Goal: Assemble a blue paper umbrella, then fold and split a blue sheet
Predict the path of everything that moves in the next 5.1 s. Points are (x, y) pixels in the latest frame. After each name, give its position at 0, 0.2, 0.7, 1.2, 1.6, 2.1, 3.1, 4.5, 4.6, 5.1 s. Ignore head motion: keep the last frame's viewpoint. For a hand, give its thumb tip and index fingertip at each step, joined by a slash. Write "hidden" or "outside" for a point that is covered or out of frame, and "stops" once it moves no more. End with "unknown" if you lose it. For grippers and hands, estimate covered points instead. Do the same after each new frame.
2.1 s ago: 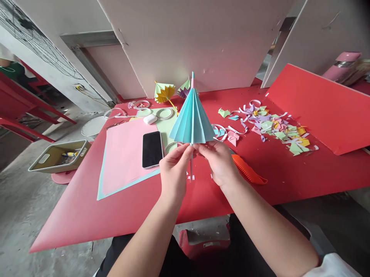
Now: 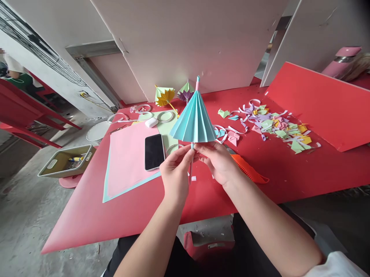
left hand: (194, 151)/(192, 146) (194, 151)/(191, 147) (193, 150)/(192, 147) (192, 154)/(189, 148) (193, 156)/(192, 149) (195, 150)/(201, 161) (200, 150)/(206, 161) (195, 150)/(200, 155) (192, 149)/(193, 149) (191, 152)/(191, 155)

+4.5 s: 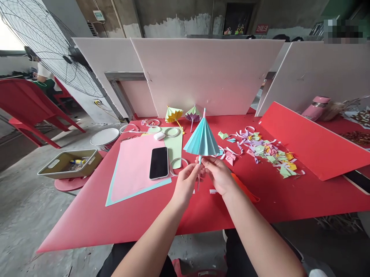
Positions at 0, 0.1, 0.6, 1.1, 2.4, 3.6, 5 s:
blue paper umbrella: (202, 142) (203, 144) (198, 148) (192, 151) (167, 142) (160, 139) (171, 137)
left hand: (199, 164)/(203, 169) (196, 164)/(197, 164) (195, 165)/(195, 169) (192, 166)/(192, 169) (176, 155)/(181, 153) (166, 152)/(174, 150) (177, 156)/(184, 157)
right hand: (202, 159)/(197, 158) (201, 159)/(198, 157) (197, 163)/(196, 159) (196, 164)/(192, 164) (187, 167)/(183, 175) (180, 175)/(176, 184) (185, 170)/(181, 178)

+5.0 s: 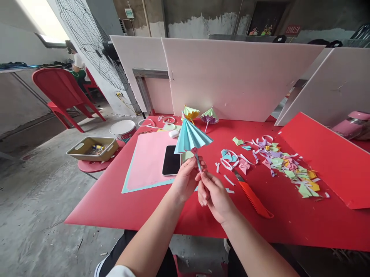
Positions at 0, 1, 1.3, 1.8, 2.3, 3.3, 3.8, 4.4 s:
blue paper umbrella: (191, 138) (178, 138) (184, 136) (183, 140) (198, 137) (181, 141) (190, 143) (177, 157)
left hand: (195, 158)/(201, 159) (183, 152)/(189, 150) (186, 152)/(194, 151) (187, 151)/(192, 152) (190, 156)/(197, 157) (187, 152)/(191, 151) (196, 157)/(200, 158) (157, 143)/(169, 140)
right hand: (202, 172)/(197, 180) (195, 178)/(190, 188) (199, 176)/(192, 184) (198, 176)/(190, 185) (205, 170)/(201, 178) (195, 177)/(192, 177) (199, 175)/(196, 177) (202, 182)/(203, 189)

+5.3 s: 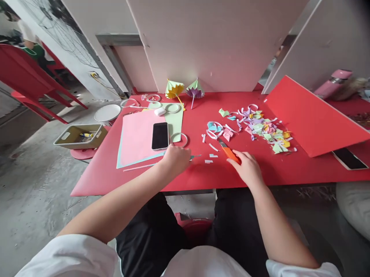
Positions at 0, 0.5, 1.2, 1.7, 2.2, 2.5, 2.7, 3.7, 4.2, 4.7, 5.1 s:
orange utility knife: (230, 153) (232, 157) (210, 178) (208, 177) (208, 176) (209, 176) (209, 176) (211, 183) (231, 156) (236, 164) (236, 164)
left hand: (192, 160)/(184, 156) (195, 164)/(195, 164) (199, 161)/(196, 166) (200, 163)/(196, 167) (199, 163)/(196, 168) (200, 162)/(196, 167) (199, 162)/(196, 167) (200, 161)/(195, 165) (204, 160)/(202, 161) (210, 160)/(206, 163) (211, 157)/(209, 162)
right hand: (230, 158)/(234, 150) (234, 165)/(232, 158) (212, 190)/(211, 173) (205, 192)/(209, 172) (204, 191)/(209, 170) (206, 191)/(210, 170) (205, 191)/(208, 170) (213, 197)/(213, 177) (223, 160)/(223, 152) (212, 159)/(209, 162) (217, 158)/(212, 160)

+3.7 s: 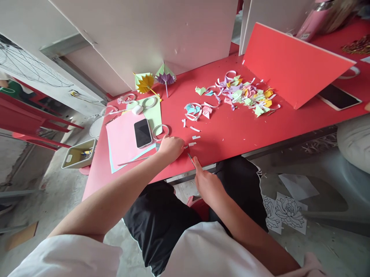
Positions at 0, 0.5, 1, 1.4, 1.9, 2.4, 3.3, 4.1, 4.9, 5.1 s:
blue paper umbrella: (158, 145) (155, 145) (150, 144) (150, 143) (157, 159) (154, 148) (166, 129) (165, 153) (159, 166) (161, 162)
orange utility knife: (194, 163) (207, 133) (214, 139) (214, 139) (214, 139) (214, 139) (214, 139) (214, 139) (214, 139) (210, 137)
left hand: (183, 146)/(179, 151) (181, 144)/(182, 146) (183, 143)/(183, 146) (182, 140)/(184, 145) (180, 139)/(180, 145) (162, 121)/(165, 119) (129, 99)/(140, 101) (167, 157)/(173, 130) (181, 147)/(184, 153) (178, 149)/(177, 151)
right hand: (199, 175)/(197, 157) (202, 139)/(201, 131) (186, 141)/(186, 145) (189, 139)/(187, 142) (201, 126)/(196, 129) (225, 113)/(223, 111) (182, 150)/(181, 156) (188, 148)/(188, 149) (189, 142)/(186, 144) (204, 136)/(204, 128)

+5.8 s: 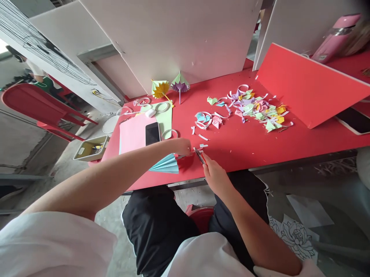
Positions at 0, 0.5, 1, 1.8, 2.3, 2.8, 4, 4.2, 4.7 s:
blue paper umbrella: (169, 164) (166, 162) (165, 163) (164, 168) (160, 162) (161, 170) (160, 172) (164, 173) (178, 183)
orange utility knife: (202, 159) (201, 159) (205, 157) (209, 157) (218, 160) (212, 157) (222, 160) (238, 153) (236, 128)
left hand: (192, 156)/(186, 157) (194, 154)/(192, 155) (195, 145)/(195, 147) (198, 145)/(196, 149) (194, 138)/(193, 142) (198, 144)/(197, 148) (194, 141)/(194, 151) (198, 140)/(199, 151) (208, 152)/(207, 159)
right hand: (205, 165)/(202, 154) (205, 167)/(202, 154) (209, 164)/(205, 151) (214, 166)/(208, 153) (220, 169)/(217, 153) (217, 166)/(210, 151) (223, 168)/(219, 154) (228, 159)/(230, 146) (221, 131)/(220, 135)

